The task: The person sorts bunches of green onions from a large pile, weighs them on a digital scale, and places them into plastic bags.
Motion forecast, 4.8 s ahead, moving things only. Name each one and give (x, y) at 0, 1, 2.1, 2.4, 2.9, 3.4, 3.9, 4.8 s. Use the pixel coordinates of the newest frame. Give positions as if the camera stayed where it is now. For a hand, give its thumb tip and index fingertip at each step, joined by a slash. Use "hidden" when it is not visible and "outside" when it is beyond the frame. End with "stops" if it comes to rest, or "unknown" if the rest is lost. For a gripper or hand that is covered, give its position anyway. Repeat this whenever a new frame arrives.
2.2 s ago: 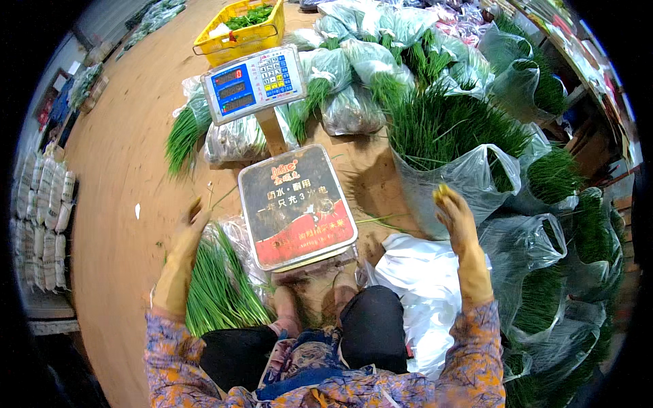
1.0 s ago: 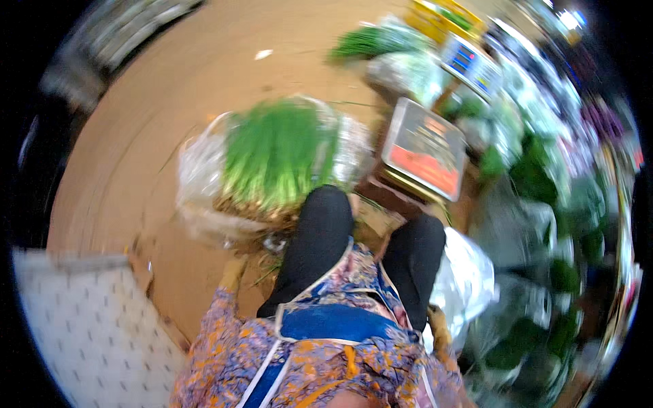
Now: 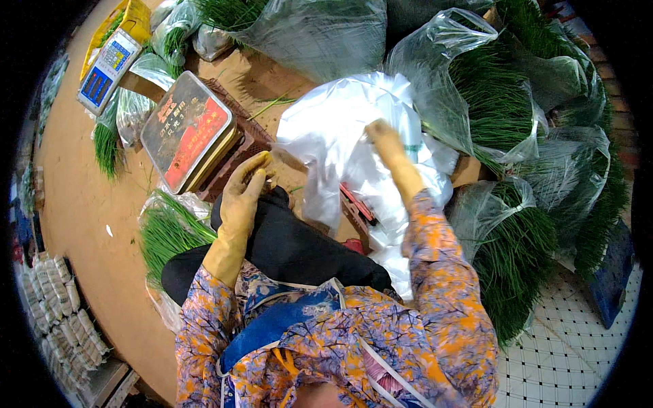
clear plastic bag: (326, 148) (326, 135) (251, 140) (221, 110) (248, 43) (231, 69) stops
translucent white plastic bag: hidden hidden hidden hidden hidden hidden (393, 188) (379, 217)
stack of white plastic bags: (383, 163) (383, 163) (383, 163) (383, 163) (380, 164) (374, 163) (372, 146) (447, 179)
left hand: (263, 171)/(264, 154) (293, 107)/(293, 112) (186, 128)/(188, 122) (167, 70)/(169, 65) (263, 67)/(259, 47) (266, 129)/(267, 115) (305, 170)/(304, 157) (356, 191)/(355, 191)
right hand: (365, 130)/(368, 130) (369, 49)/(360, 36) (289, 139)/(284, 138) (399, 151)/(421, 142) (425, 213)/(425, 210) (408, 277)/(415, 276) (416, 201)/(427, 205) (404, 205)/(434, 161)

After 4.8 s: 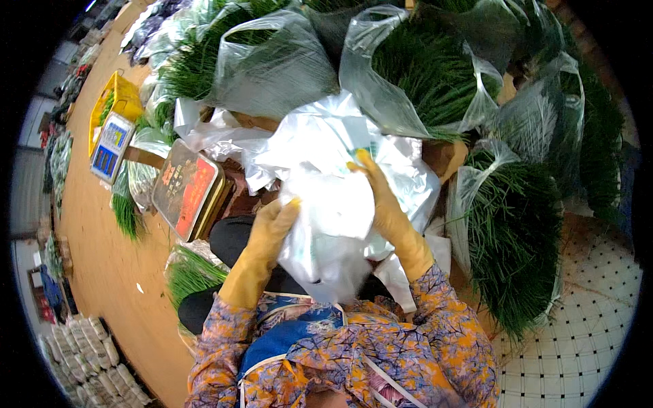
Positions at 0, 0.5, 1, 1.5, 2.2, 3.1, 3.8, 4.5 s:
translucent white plastic bag: (326, 219) (265, 191) (270, 201) (253, 192) (223, 225) (170, 223) (163, 212) (177, 200)
stack of white plastic bags: (372, 163) (368, 203) (368, 203) (347, 178) (311, 127) stops
left hand: (296, 201)/(303, 203) (219, 172)/(223, 172) (230, 187)/(231, 196) (193, 199)/(203, 207) (184, 225)/(189, 225) (156, 282)/(152, 286) (132, 226)/(121, 212) (203, 224)/(197, 214)
right hand: (346, 202)/(365, 154) (382, 81)/(373, 70) (249, 155)/(266, 144) (299, 103)/(304, 100) (219, 192)/(223, 199) (123, 171)/(130, 172) (152, 172)/(135, 150) (174, 197)/(166, 184)

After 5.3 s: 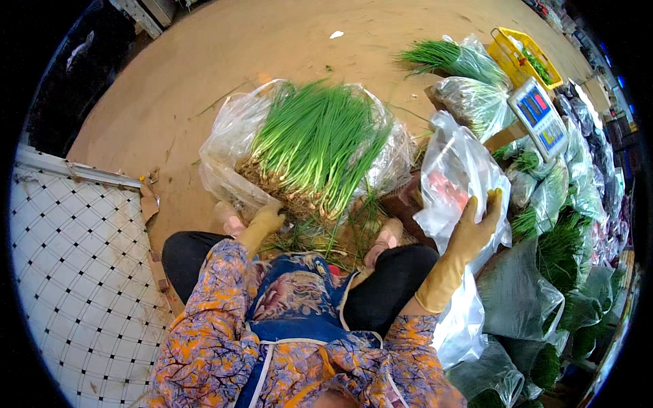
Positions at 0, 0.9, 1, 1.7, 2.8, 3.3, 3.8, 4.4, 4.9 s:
large bunch of green onions: (337, 153) (318, 145) (319, 144) (333, 156) (304, 155) (298, 154) stops
left hand: (285, 215)/(283, 205) (322, 191)/(313, 195) (310, 188)/(306, 192) (322, 192)/(322, 199) (281, 185)/(300, 194) (282, 184)/(301, 192) (285, 179)/(311, 186) (291, 190)/(304, 195) (291, 192)/(307, 201)
right hand: (468, 196)/(491, 189) (312, 204)/(317, 200) (303, 205)/(306, 198) (331, 206)/(341, 207) (325, 201)/(343, 193) (321, 190)/(323, 187) (355, 174)/(358, 173) (306, 180)/(318, 174) (303, 184)/(330, 185)

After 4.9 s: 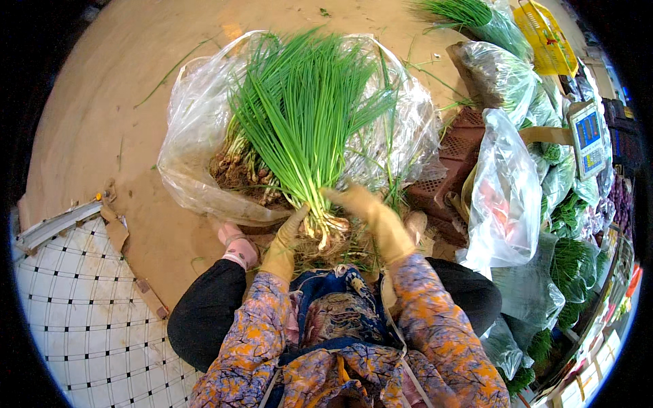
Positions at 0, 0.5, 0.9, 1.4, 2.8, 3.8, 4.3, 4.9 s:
large bunch of green onions: (308, 138) (351, 122) (466, 127) (485, 137) (472, 121) stops
medium bunch of green onions: hidden hidden hidden hidden (303, 123) (319, 135) (314, 137) (319, 133)
left hand: (303, 204)/(320, 205) (402, 216)/(398, 194) (500, 232)/(487, 194) (412, 197)/(414, 171) (289, 174)/(286, 167) (303, 172)/(316, 177) (288, 170)/(308, 177) (314, 179)/(320, 178)
right hand: (320, 193)/(349, 179) (401, 213)/(407, 165) (510, 206)/(519, 168) (518, 201)/(524, 188) (357, 169)/(359, 173) (334, 193)/(333, 189) (324, 176)/(333, 181) (329, 179)/(327, 183)

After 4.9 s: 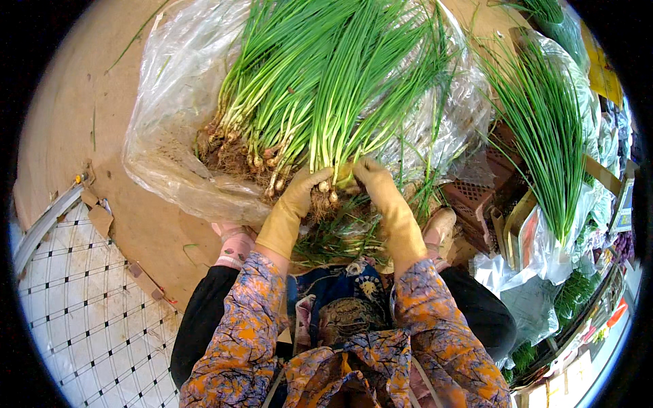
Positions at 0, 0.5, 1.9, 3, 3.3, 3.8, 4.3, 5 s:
medium bunch of green onions: (342, 107) (340, 103) (319, 93) (386, 101) (362, 104) (357, 94) (317, 78) (520, 135)
left hand: (332, 170)/(338, 166) (339, 176)/(337, 162) (294, 142)/(294, 132) (274, 149)/(270, 141) (298, 142)/(288, 132) (342, 157)/(322, 157) (376, 211)/(370, 192) (380, 293)/(379, 257)
right hand: (350, 169)/(346, 171) (342, 126)/(349, 110) (340, 161)/(355, 168) (366, 168)/(350, 168) (329, 149)/(319, 155) (326, 161)/(323, 164) (369, 210)/(373, 189) (552, 212)/(559, 199)

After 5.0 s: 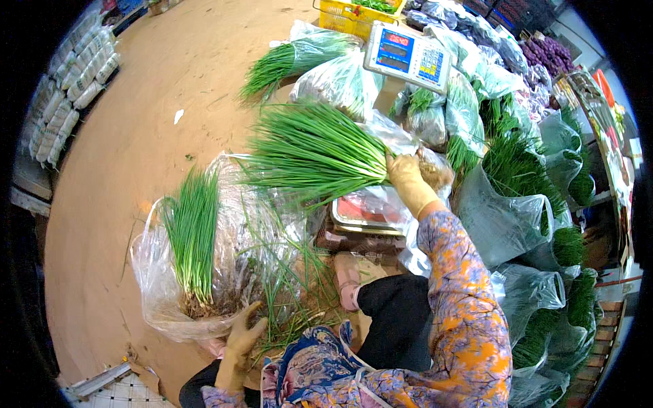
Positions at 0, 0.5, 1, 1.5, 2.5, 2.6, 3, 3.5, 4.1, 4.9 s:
small bunch of green onions: hidden hidden hidden (184, 272) (201, 244) (202, 245) (195, 246) (182, 251) (292, 113) (366, 146)
left hand: (266, 321)/(258, 304) (257, 329)/(251, 314) (250, 326)/(240, 315) (160, 322)/(154, 311) (203, 295)/(198, 293) (203, 294)/(197, 293) (187, 291)/(191, 285) (180, 278)/(188, 265) (349, 237)/(324, 204) (359, 227)/(346, 199)
right hand: (394, 166)/(389, 151) (404, 181)/(402, 157) (348, 244)/(338, 226) (334, 276)/(327, 260) (330, 299)/(320, 284) (328, 299)/(319, 284) (323, 296)/(311, 281) (253, 280)/(248, 263) (330, 162)/(329, 141) (457, 207)/(468, 198)

